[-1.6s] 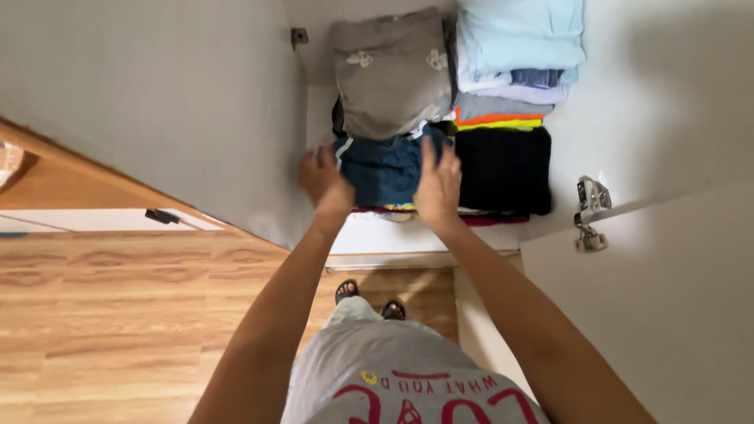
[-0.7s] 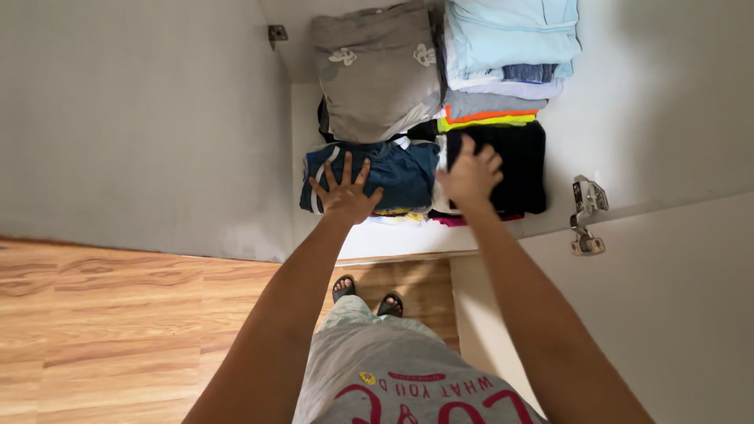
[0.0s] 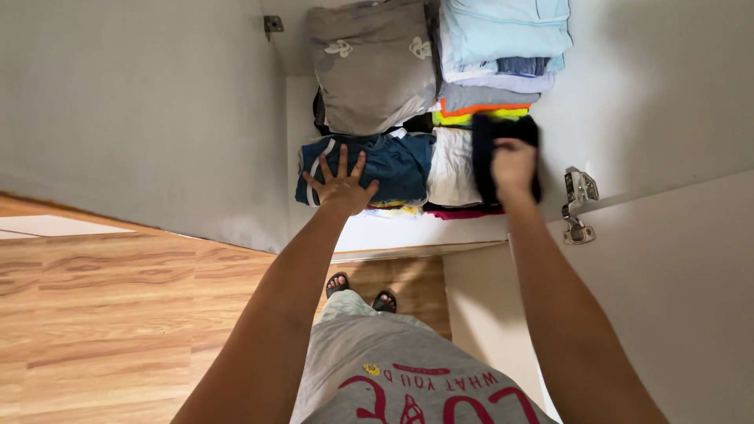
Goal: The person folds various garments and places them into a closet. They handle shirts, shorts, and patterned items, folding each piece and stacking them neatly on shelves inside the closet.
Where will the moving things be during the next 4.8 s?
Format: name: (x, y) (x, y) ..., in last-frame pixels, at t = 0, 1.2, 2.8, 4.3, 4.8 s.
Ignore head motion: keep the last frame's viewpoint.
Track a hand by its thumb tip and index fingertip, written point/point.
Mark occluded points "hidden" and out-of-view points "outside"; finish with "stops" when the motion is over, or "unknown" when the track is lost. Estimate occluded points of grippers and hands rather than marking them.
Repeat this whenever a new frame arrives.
dark blue folded shorts: (369, 168) (345, 167) hidden hidden hidden
black folded garment: (504, 159) (484, 158) hidden hidden hidden
left hand: (377, 180)/(360, 154) (429, 197)/(423, 188) outside outside outside
right hand: (501, 153)/(492, 142) (440, 191)/(447, 176) outside unknown

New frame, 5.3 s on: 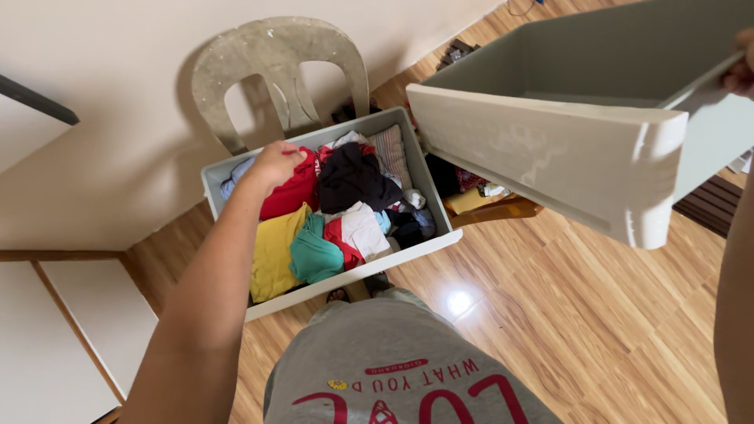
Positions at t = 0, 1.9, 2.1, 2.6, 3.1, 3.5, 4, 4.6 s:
empty gray plastic drawer: (589, 118) (545, 133) (512, 132) stops
yellow folded shirt: (276, 253) (276, 253) (276, 253) (276, 253) (276, 253) (279, 253) (288, 236) (280, 204)
white shirt with red trim: (357, 233) (357, 233) (357, 233) (362, 241) (335, 217) (342, 211) (378, 209) (295, 171)
left hand: (305, 158)/(299, 154) (288, 184)/(284, 182) (278, 195)/(282, 208) (251, 276)/(254, 280) (280, 269)/(278, 269) (273, 270)/(256, 280) (297, 253)/(277, 250) (287, 193)/(270, 195)
right hand: (730, 48)/(729, 59) (523, 39)/outside (384, 151)/(386, 135) (363, 248)/(382, 222) (338, 207)/(351, 204) (362, 196)/(357, 200) (397, 201)/(391, 200) (314, 200)/(306, 193)

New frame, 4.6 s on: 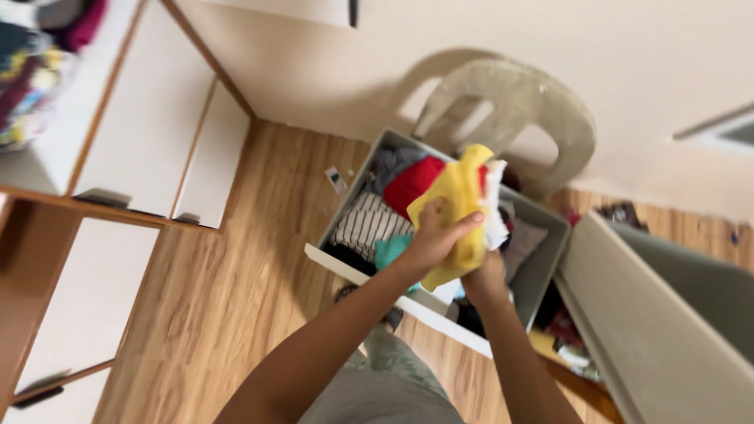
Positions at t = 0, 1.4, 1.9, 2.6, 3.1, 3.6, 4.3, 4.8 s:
yellow folded shirt: (454, 212) outside outside outside outside outside outside outside
white shirt with red trim: (494, 203) (18, 32) outside outside outside outside outside outside
left hand: (487, 216)/(452, 198) outside outside outside outside outside outside outside
right hand: (479, 233)/(473, 221) (47, 83)/(47, 83) outside outside outside outside outside outside

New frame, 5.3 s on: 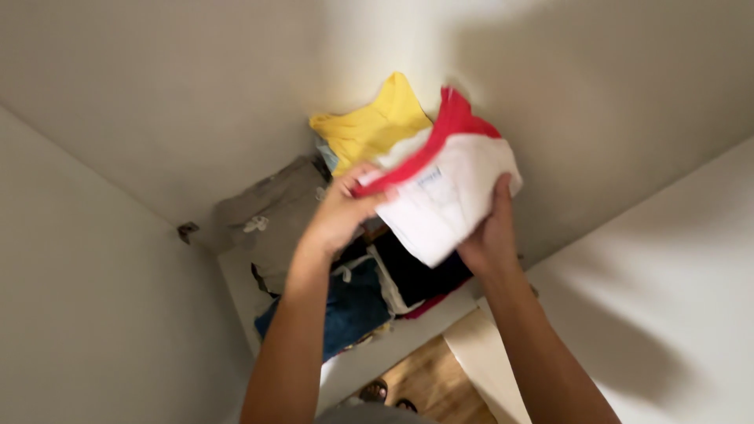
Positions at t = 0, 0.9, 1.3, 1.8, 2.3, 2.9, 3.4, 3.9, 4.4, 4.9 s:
white shirt with red trim: (442, 183) (377, 119) (376, 110) (373, 114) (370, 115) (368, 115) (375, 126) (369, 129) (358, 127) (358, 127)
left hand: (399, 197)/(389, 176) (355, 124)/(334, 127) (333, 107)/(332, 116) (359, 124)/(349, 147) (372, 153)/(358, 168) (356, 156)/(348, 166) (373, 136)/(365, 116) (370, 137)/(363, 120) (398, 159)/(381, 134) (476, 247)/(459, 196)
right hand: (512, 160)/(459, 160) (412, 129)/(410, 125) (426, 116)/(424, 109) (417, 112)/(415, 108) (423, 117)/(418, 111) (419, 113)/(415, 107) (377, 125)/(369, 111) (372, 126)/(374, 111) (403, 157)/(407, 136) (508, 256)/(514, 226)

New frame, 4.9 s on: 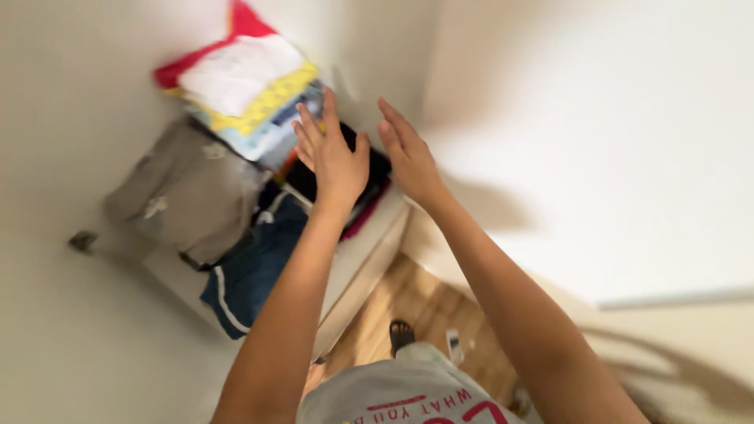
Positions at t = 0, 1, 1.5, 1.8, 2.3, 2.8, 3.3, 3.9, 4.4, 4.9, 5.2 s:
left hand: (365, 138)/(327, 94) outside outside outside outside outside outside outside outside outside outside
right hand: (381, 124)/(380, 98) outside outside outside outside outside outside outside outside outside outside

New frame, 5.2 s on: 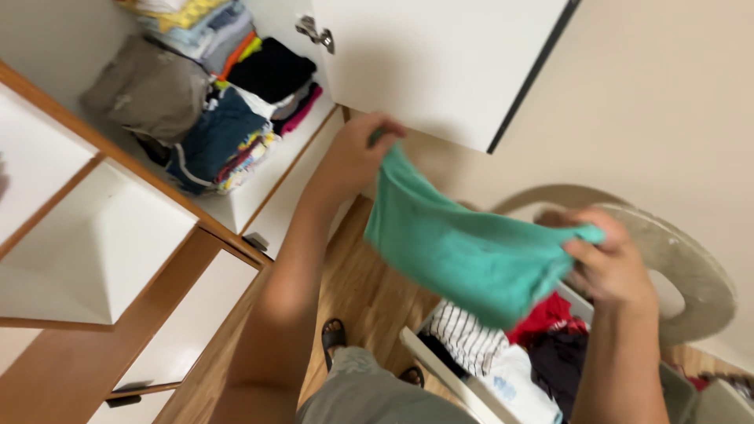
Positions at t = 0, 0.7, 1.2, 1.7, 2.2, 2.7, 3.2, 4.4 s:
teal tank top: (471, 250) (538, 229) (552, 228) (548, 249) (541, 265) (472, 244) (464, 240) (446, 222)
black-and-white striped garment: (467, 336) (467, 336) (467, 336) (467, 336) (467, 336) (467, 336) (468, 320) (505, 266)
left hand: (389, 139)/(405, 137) (525, 214)/(526, 166) (557, 154)/(543, 120) (539, 239)/(550, 198) (530, 239)/(516, 228) (482, 250)/(471, 235) (460, 236)/(450, 226) (436, 214)/(409, 175)
right hand: (567, 244)/(568, 224) (567, 201)/(603, 170) (592, 225)/(581, 213) (603, 246)/(635, 220) (562, 275)/(574, 265) (508, 295)/(509, 307) (479, 335)/(480, 345) (521, 283)/(505, 269)

